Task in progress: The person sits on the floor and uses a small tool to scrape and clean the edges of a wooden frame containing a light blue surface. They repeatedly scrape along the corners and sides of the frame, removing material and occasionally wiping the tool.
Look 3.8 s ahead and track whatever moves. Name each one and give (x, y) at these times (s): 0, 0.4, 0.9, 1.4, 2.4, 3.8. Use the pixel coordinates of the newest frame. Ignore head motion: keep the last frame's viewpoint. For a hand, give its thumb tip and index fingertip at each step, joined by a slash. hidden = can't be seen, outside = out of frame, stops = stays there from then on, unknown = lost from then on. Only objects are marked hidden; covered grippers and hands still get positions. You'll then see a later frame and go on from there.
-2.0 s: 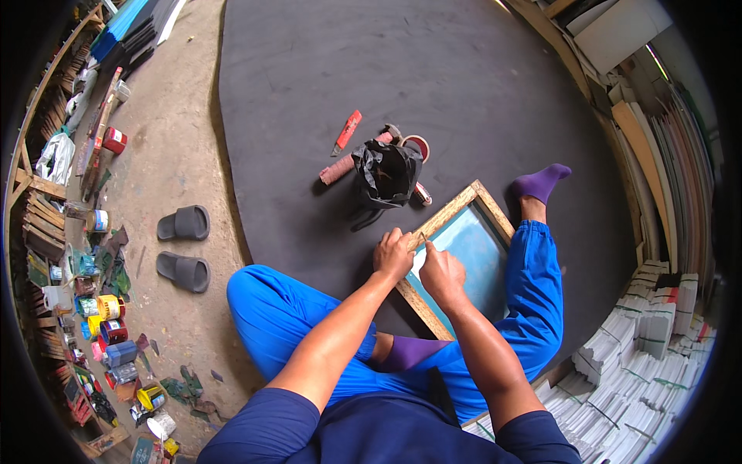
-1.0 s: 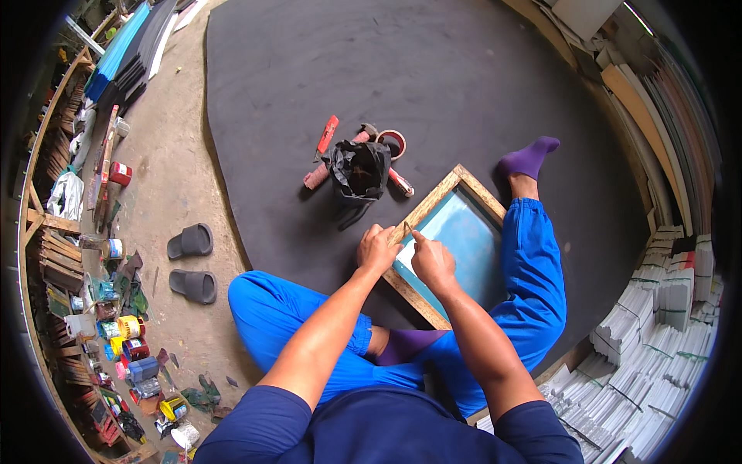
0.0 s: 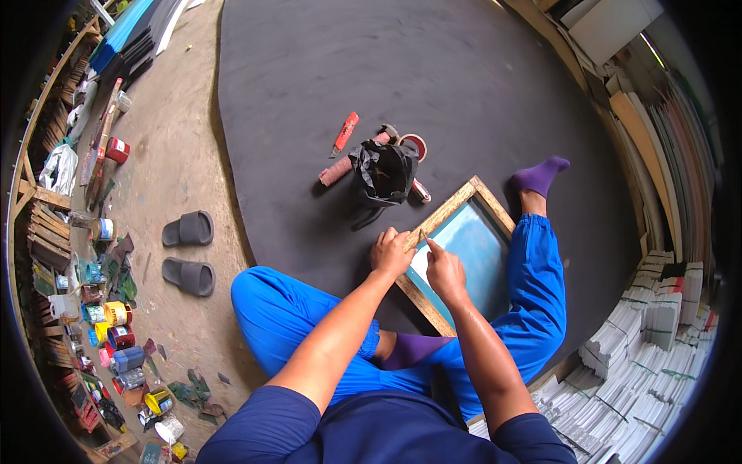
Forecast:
small thin metal scraping tool: (425, 237) (424, 236) (423, 236) (422, 236) (410, 234) (417, 247)
wooden frame with light blue screen: (466, 259) (467, 258) (464, 258) (460, 259) (453, 256) (448, 258)
left hand: (414, 251)/(408, 233) (416, 251)/(409, 233) (412, 247)/(409, 235) (410, 249)/(404, 232) (401, 249)/(393, 229) (397, 253)/(388, 235)
right hand: (431, 255)/(429, 242) (432, 254)/(431, 241) (419, 251)/(420, 250) (430, 255)/(426, 239) (418, 244)/(416, 230) (424, 264)/(422, 248)

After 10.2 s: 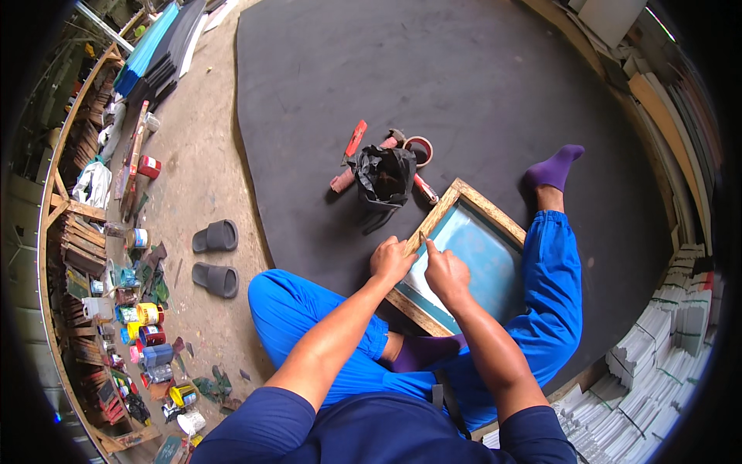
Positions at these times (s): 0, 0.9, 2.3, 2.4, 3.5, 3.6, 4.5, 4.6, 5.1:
right hand: (434, 258)/(430, 242) (434, 254)/(430, 241) (437, 252)/(434, 239) (434, 253)/(434, 240) (431, 249)/(427, 235) (433, 243)/(432, 230) (441, 250)/(436, 237) stops

